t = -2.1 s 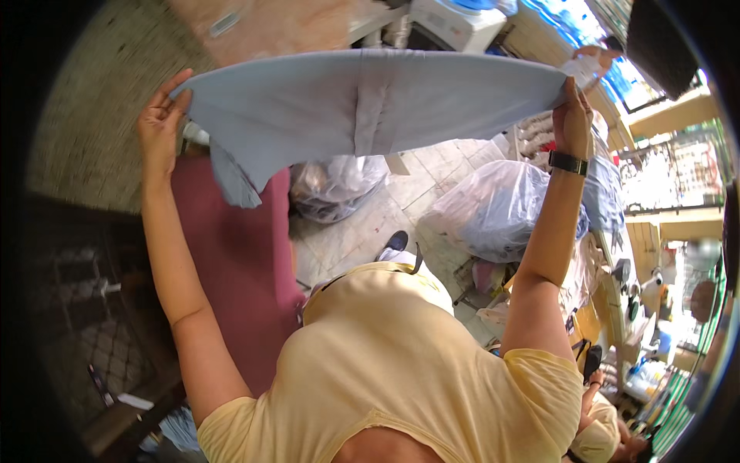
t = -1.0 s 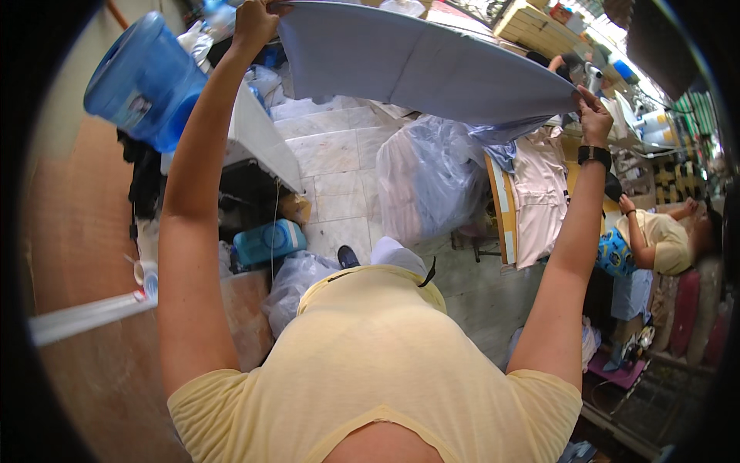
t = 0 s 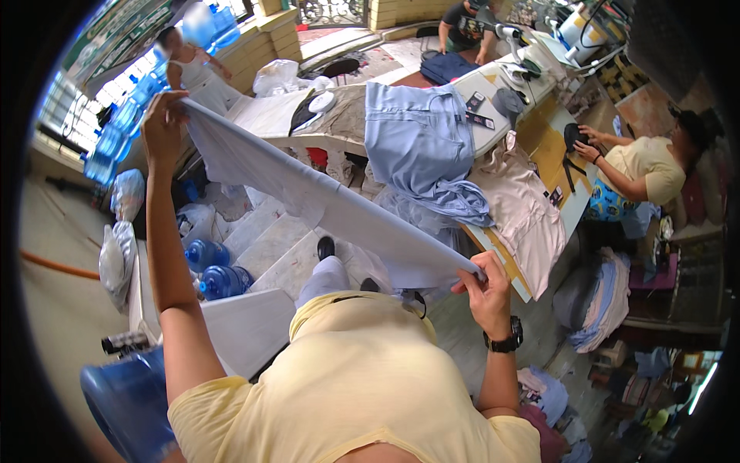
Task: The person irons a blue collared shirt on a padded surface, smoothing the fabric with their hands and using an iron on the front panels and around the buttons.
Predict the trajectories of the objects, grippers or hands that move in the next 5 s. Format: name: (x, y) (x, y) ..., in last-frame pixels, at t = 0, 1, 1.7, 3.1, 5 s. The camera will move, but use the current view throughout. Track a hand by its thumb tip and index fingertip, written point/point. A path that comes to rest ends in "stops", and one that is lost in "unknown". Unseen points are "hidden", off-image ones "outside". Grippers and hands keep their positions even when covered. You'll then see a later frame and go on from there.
light blue buttoned shirt: (324, 208) (508, 84) (413, 142) (419, 132) (414, 136)
left hand: (176, 108)/(185, 92) outside (373, 82)/(378, 81) (368, 151)/(369, 137) (364, 162)/(361, 162)
right hand: (462, 273)/(469, 268) (533, 197)/(536, 196) (379, 219)/(385, 218) (377, 260)/(382, 265) (370, 277)/(371, 281)

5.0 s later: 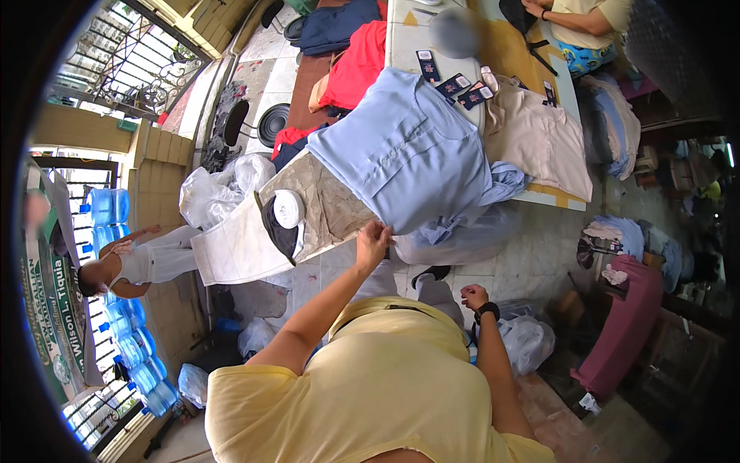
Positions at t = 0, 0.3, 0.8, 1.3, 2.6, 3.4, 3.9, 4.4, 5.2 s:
left hand: (387, 226)/(382, 227) (338, 158)/(321, 149) (342, 153)/(330, 146) (334, 69)/(315, 56) (385, 107)/(371, 81) (496, 249)/(499, 235) (539, 256)/(540, 247) (602, 270)/(603, 266) (620, 249)/(622, 246)
right hand: (460, 290)/(462, 290) (460, 292)/(462, 293) (464, 299)/(465, 299) (468, 298)/(469, 299) (505, 322)/(503, 322) (513, 341)/(511, 338) (531, 337)/(529, 339) (597, 343)/(596, 342) (607, 348)/(608, 355)

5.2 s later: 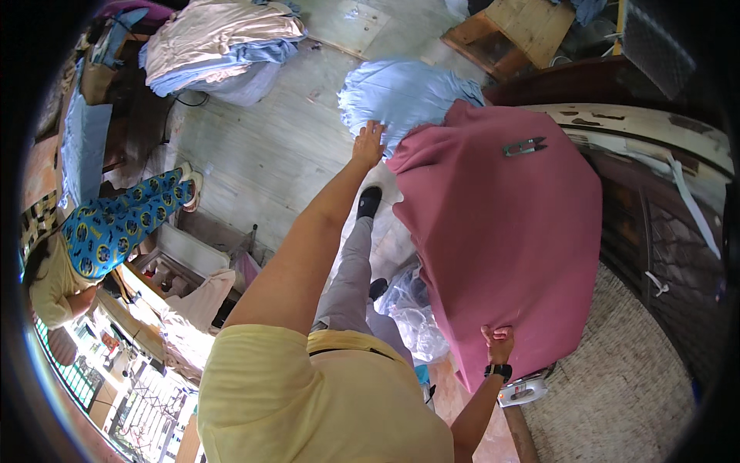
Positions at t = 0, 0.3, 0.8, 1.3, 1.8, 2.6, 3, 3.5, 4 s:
wrinkled light blue shirt with white tag: (405, 93) (405, 93) (400, 96) (377, 60) outside (544, 264) (546, 278) (521, 248) (531, 263)
left hand: (382, 143)/(382, 130) (358, 143)/(352, 144) (381, 115)/(377, 110) outside unknown
right hand: (482, 331)/(497, 332) (483, 335)/(498, 336) (477, 334)/(493, 337) (477, 321)/(492, 327) (446, 315)/(466, 295) (535, 347)/(539, 337) (567, 364)/(566, 352) (519, 337)/(533, 335) (510, 349)/(513, 343)

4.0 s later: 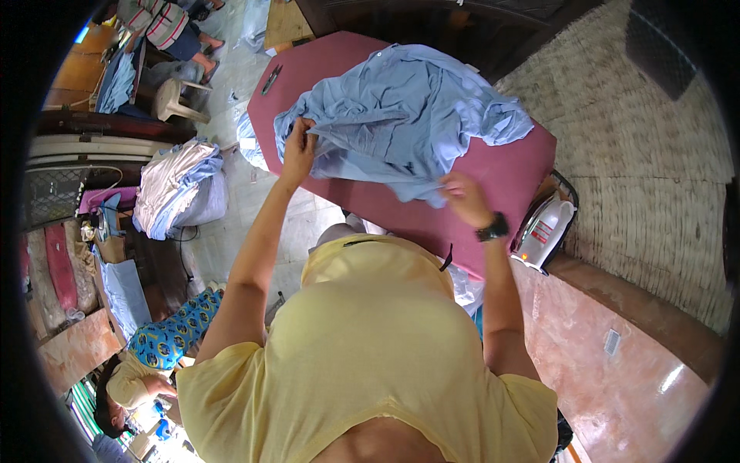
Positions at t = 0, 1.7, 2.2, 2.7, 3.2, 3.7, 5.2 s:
wrinkled light blue shirt with white tag: (399, 122) (386, 118) (195, 134) (134, 154) (412, 144) (404, 152) (386, 117)
left hand: (315, 136)/(315, 130) (169, 154)/(169, 131) unknown
right hand: (444, 192)/(441, 184) (672, 93)/(662, 69) unknown

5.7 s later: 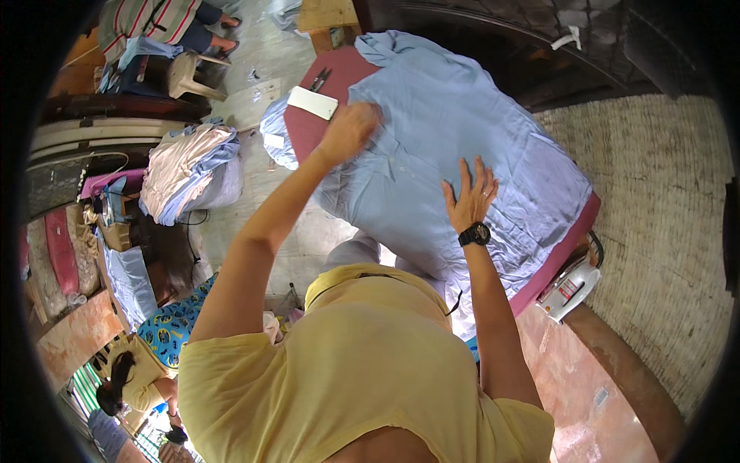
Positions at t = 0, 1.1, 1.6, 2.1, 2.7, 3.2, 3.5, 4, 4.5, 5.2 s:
small black thread snips: (319, 80) (455, 188) (423, 181) (419, 175) (435, 188) stops
left hand: (357, 120)/(364, 107) (411, 159)/(412, 155) (408, 166)/(409, 166) (407, 166)/(410, 166) (410, 176)/(415, 169) (384, 153)/(389, 149) (376, 157)/(376, 143) (354, 152)/(356, 143) (369, 147)/(373, 135) (388, 160)/(390, 156)
right hand: (447, 181)/(464, 160) (437, 186)/(442, 175) (419, 184)/(424, 181) (417, 180)/(419, 179) (425, 184)/(434, 182) (428, 184)/(436, 185) (426, 185)/(436, 185) (419, 190)/(436, 184) stops

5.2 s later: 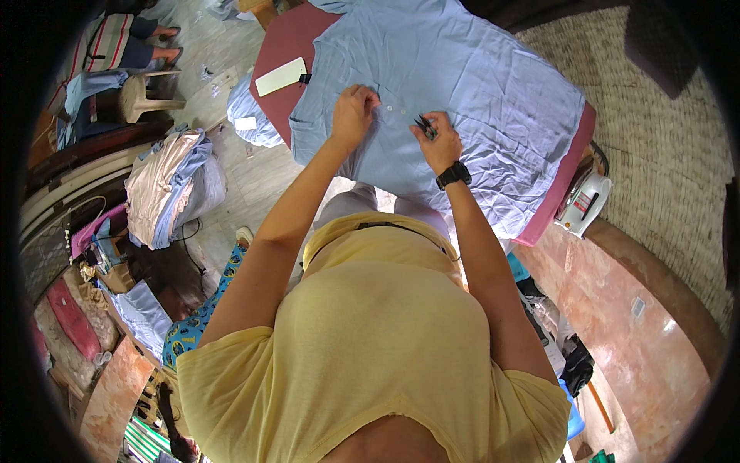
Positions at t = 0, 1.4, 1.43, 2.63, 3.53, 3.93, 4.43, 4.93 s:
small black thread snips: (425, 126) (426, 127) (427, 128) (389, 107) (416, 100) (400, 107) (393, 109) (387, 106)
left hand: (372, 104)/(373, 100) (368, 104)/(369, 99) (368, 104)/(368, 98) (372, 102)/(374, 98) (348, 92)/(347, 85) (380, 102)/(377, 97) (373, 105)/(376, 98) (372, 103)/(374, 99)
right hand: (412, 128)/(427, 119) (417, 130)/(429, 119) (417, 130)/(429, 119) (387, 109)/(391, 107) (407, 101)/(416, 98) (393, 111)/(403, 105) (389, 111)/(398, 106) (387, 109)/(393, 105)

